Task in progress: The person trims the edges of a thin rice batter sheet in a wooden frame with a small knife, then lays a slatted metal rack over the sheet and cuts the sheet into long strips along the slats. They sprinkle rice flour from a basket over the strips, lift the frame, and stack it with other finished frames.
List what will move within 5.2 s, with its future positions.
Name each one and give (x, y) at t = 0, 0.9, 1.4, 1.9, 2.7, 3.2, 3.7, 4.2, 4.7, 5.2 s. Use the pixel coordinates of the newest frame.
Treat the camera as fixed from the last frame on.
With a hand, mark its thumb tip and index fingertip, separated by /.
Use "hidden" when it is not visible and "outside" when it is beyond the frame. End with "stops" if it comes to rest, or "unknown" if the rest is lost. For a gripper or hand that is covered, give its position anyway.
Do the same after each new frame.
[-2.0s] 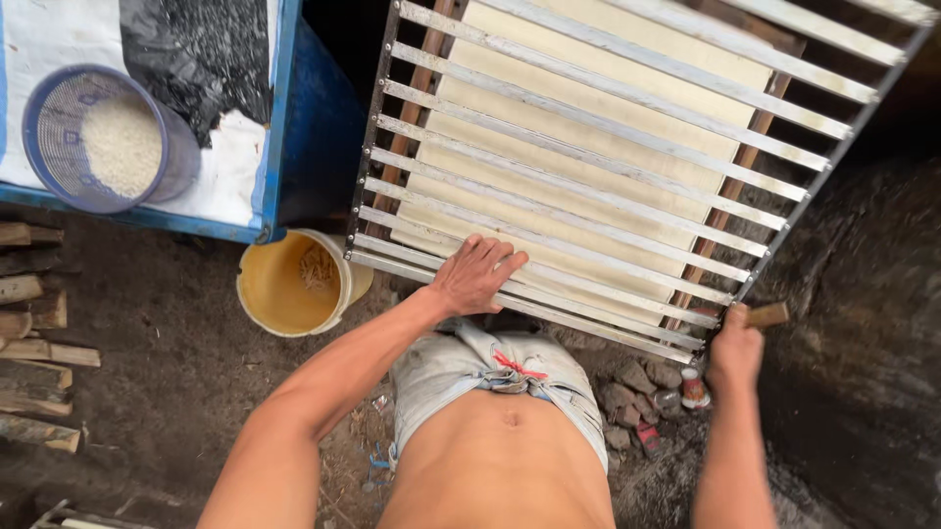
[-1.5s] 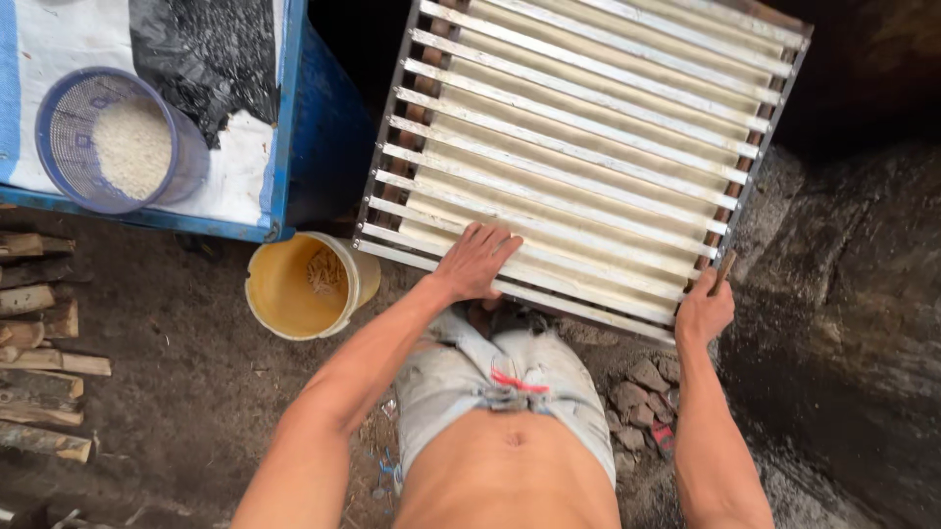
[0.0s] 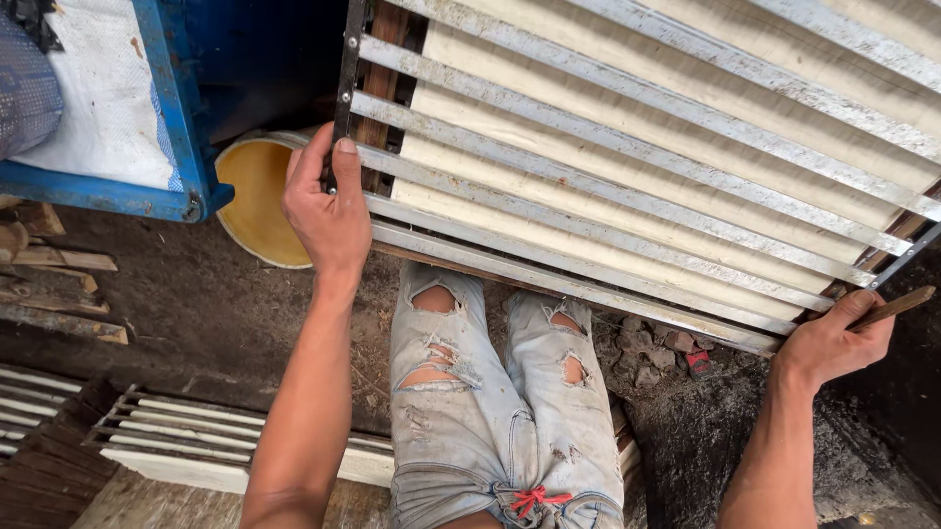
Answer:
slatted metal rack: (647, 132) (608, 130) (599, 129) (602, 124) (662, 107) (685, 78) (672, 83) (658, 87) (600, 101) (668, 91)
small wooden-handled knife: (885, 310) (871, 306) (859, 309) (848, 306) (838, 374) (479, 243) (877, 374) (480, 201) (927, 369) (776, 159)
left hand: (349, 143)/(341, 123) (316, 146)/(307, 124) (321, 140)/(316, 122) (319, 141)/(313, 119) (583, 293)/(574, 263) (585, 297)/(573, 277) (580, 288)/(578, 265) (563, 290)/(558, 273) (559, 290)/(556, 268) (583, 302)/(618, 229)
right hand: (864, 293)/(850, 300) (848, 296)/(839, 302) (848, 294)/(839, 291) (839, 294)/(842, 288) (804, 359)/(769, 326) (451, 236)/(427, 227) (806, 349)/(791, 320) (470, 201)/(452, 191) (856, 349)/(850, 331) (695, 157)/(706, 142)

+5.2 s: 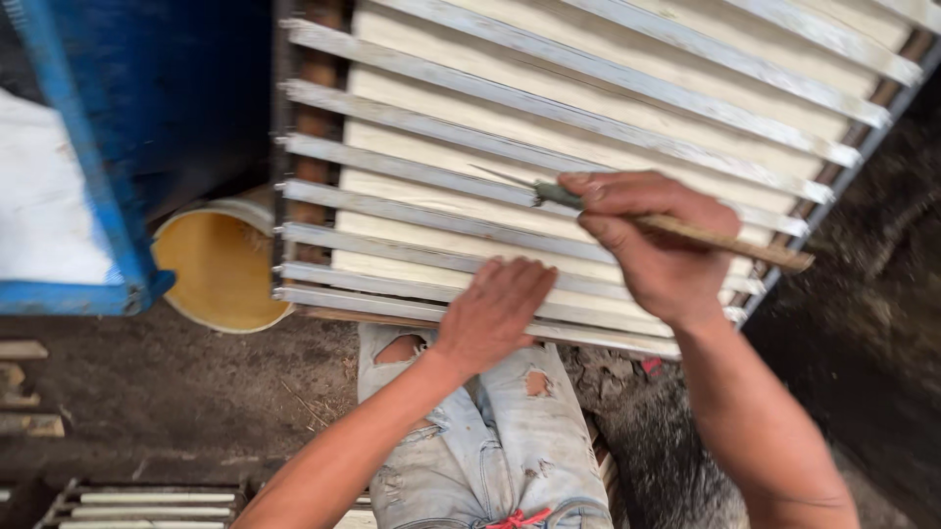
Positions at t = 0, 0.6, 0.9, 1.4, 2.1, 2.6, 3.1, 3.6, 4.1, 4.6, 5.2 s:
slatted metal rack: (573, 147) (575, 135) (560, 119) (591, 101) (595, 74) (574, 96) (604, 63) (602, 67) (600, 82) (569, 84) (586, 82)
small wooden-handled knife: (647, 220) (539, 237) (829, 302) (456, 175) (507, 104) (774, 217) (442, 51) (906, 194) (466, 22) (921, 87) (773, 56)
left hand: (529, 338)/(549, 270) (533, 333)/(540, 287) (528, 332)/(549, 264) (514, 326)/(529, 265) (538, 288)/(518, 215) (542, 275)/(538, 197) (559, 262)/(550, 171) (558, 253)/(569, 164) (551, 256)/(552, 199) (557, 255)/(559, 199) (559, 254)/(566, 198)
right hand: (587, 222)/(593, 209) (518, 245)/(507, 229) (766, 297)/(755, 279) (451, 183)/(443, 170) (472, 118)/(462, 94) (734, 215)/(728, 197) (410, 61)/(397, 34) (836, 192)/(829, 173) (444, 30)/(434, 11) (836, 98)/(835, 80) (736, 69)/(733, 48)

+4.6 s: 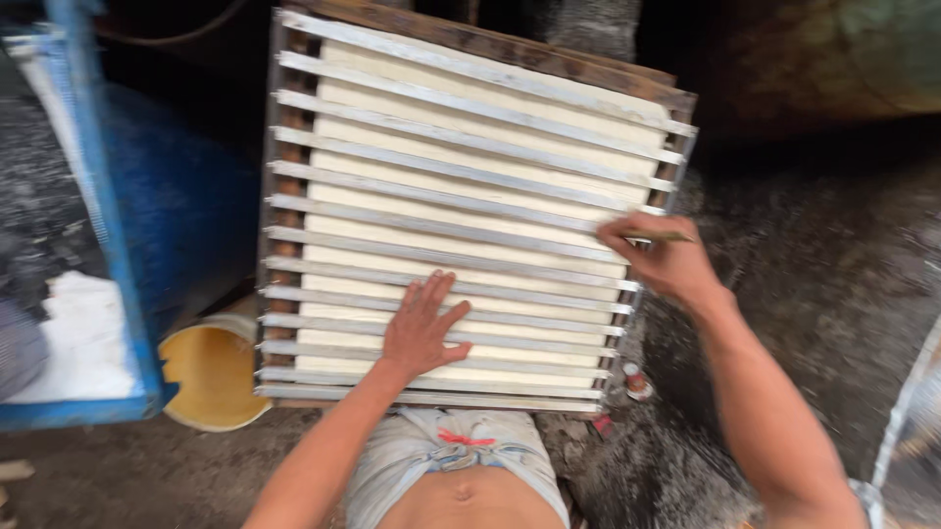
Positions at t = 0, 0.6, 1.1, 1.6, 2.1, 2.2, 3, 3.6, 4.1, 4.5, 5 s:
slatted metal rack: (463, 228) (474, 226) (474, 232) (462, 237) (479, 238) (479, 240) (471, 245) (460, 251) (466, 254) (480, 249) (460, 253)
small wooden-handled knife: (644, 235) (576, 212) (382, 136) (697, 211) (373, 93) (357, 100) (444, 51) (710, 139) outside (376, 2) (719, 95)
right hand: (604, 242)/(600, 232) (557, 220)/(552, 209) (369, 146)/(365, 139) (656, 209)/(651, 200) (350, 103)/(346, 97) (342, 108)/(338, 104) (412, 59)/(413, 58) (666, 144)/(664, 139) (521, 5)/(518, 3) (343, 20)/(343, 16) (665, 105)/(666, 104)

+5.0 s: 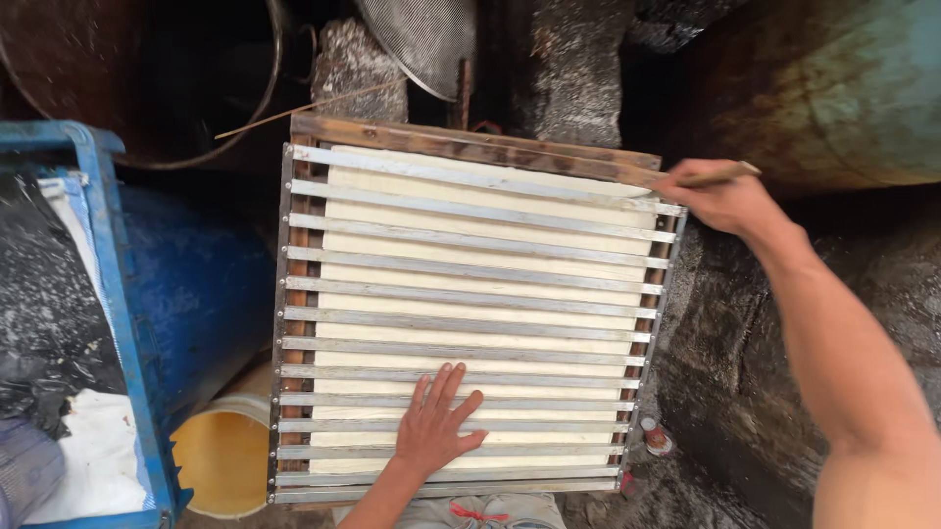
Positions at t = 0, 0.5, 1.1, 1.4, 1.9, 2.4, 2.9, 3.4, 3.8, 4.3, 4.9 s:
slatted metal rack: (468, 331) (468, 339) (540, 305) (606, 278) (491, 299) (496, 299) (503, 287) (459, 323) (487, 312) (491, 307) (496, 304)
small wooden-handled knife: (706, 179) (589, 198) (929, 271) (741, 396) (636, 391) (643, 388) (643, 397) (648, 407) (451, 290) (411, 190) (433, 405)
left hand: (485, 433)/(479, 396) (458, 485)/(457, 431) (386, 466)/(380, 426) (406, 430)/(370, 391) (357, 438)/(319, 412) (364, 440)/(328, 413) (374, 447)/(336, 417) (371, 384)/(322, 335) (378, 321)/(337, 274) (366, 322)/(344, 281) (363, 327)/(338, 284)
right hand: (655, 189)/(656, 187) (600, 192)/(592, 178) (879, 265)/(892, 241) (726, 384)/(745, 369) (625, 384)/(642, 369) (629, 383)/(643, 369) (629, 390)/(638, 374) (654, 386)/(617, 378) (435, 276)/(427, 251) (386, 170)/(392, 155) (419, 385)/(415, 361)

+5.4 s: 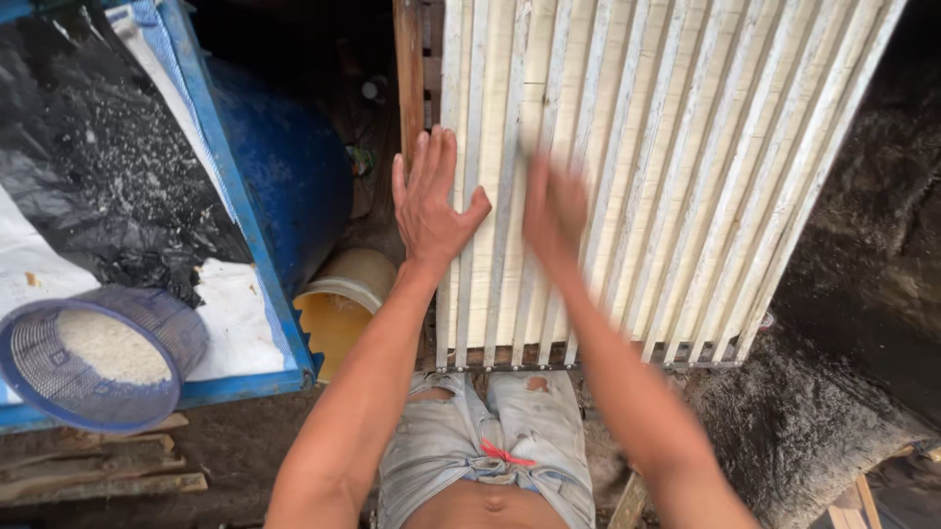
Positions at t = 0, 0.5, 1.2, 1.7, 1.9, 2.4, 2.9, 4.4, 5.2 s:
slatted metal rack: (632, 162) (637, 149) (630, 149) (622, 186) (614, 188) (621, 148) (609, 180) (619, 150) (609, 144)
small wooden-handled knife: (547, 191) (625, 37) (613, 248) (600, 219) (595, 419) (706, 33) (619, 292) (729, 49) (764, 21)
left hand: (475, 191)/(446, 133) (470, 186)/(442, 127) (466, 186)/(438, 126) (462, 193)/(435, 131) (460, 194)/(433, 130) (572, 182)/(536, 119) (561, 179)/(562, 120) (577, 189)/(544, 115) (571, 187)/(540, 113)
right hand: (537, 180)/(529, 174) (606, 27)/(594, 4) (596, 242)/(590, 207) (593, 204)/(578, 200) (573, 374)/(563, 358) (697, 3)/outside (606, 269)/(604, 246) (721, 30)/(705, 21) outside

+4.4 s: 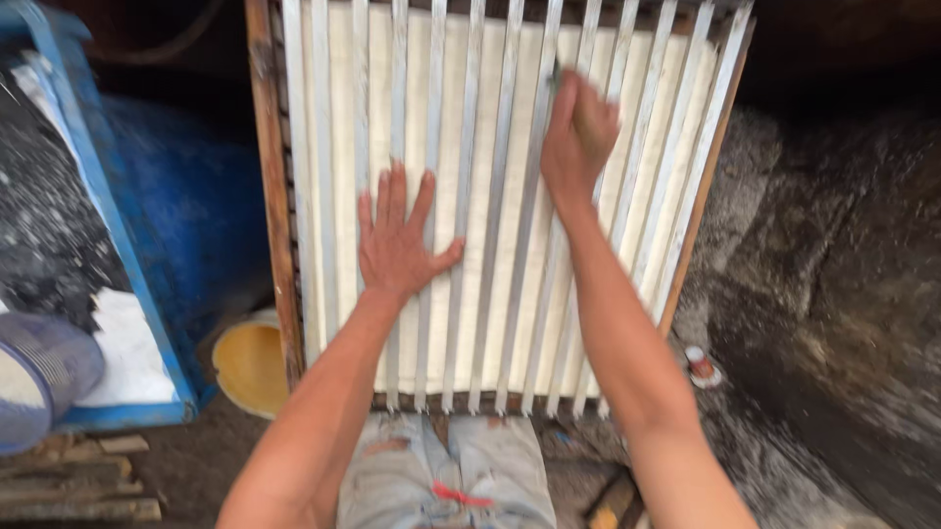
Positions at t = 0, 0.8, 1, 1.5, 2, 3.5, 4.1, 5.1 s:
slatted metal rack: (500, 206) (491, 200) (489, 204) (485, 198) (484, 196) (483, 202) (473, 224) (502, 200)
small wooden-handled knife: (579, 118) (611, 93) (575, 310) (658, 141) (596, 468) (683, 207) (682, 406) (683, 336)
left hand: (461, 242)/(425, 173) (456, 240)/(420, 171) (454, 245)/(419, 177) (449, 241)/(413, 174) (448, 246)/(411, 181) (441, 242)/(402, 176) (440, 232)/(405, 162) (362, 280)/(309, 224)
right hand: (565, 101)/(558, 92) (603, 73)/(594, 59) (568, 287)/(556, 302) (644, 133)/(640, 110) (580, 414)/(566, 398) (675, 193)/(674, 171) (673, 397)/(676, 380) (667, 323)/(686, 318)

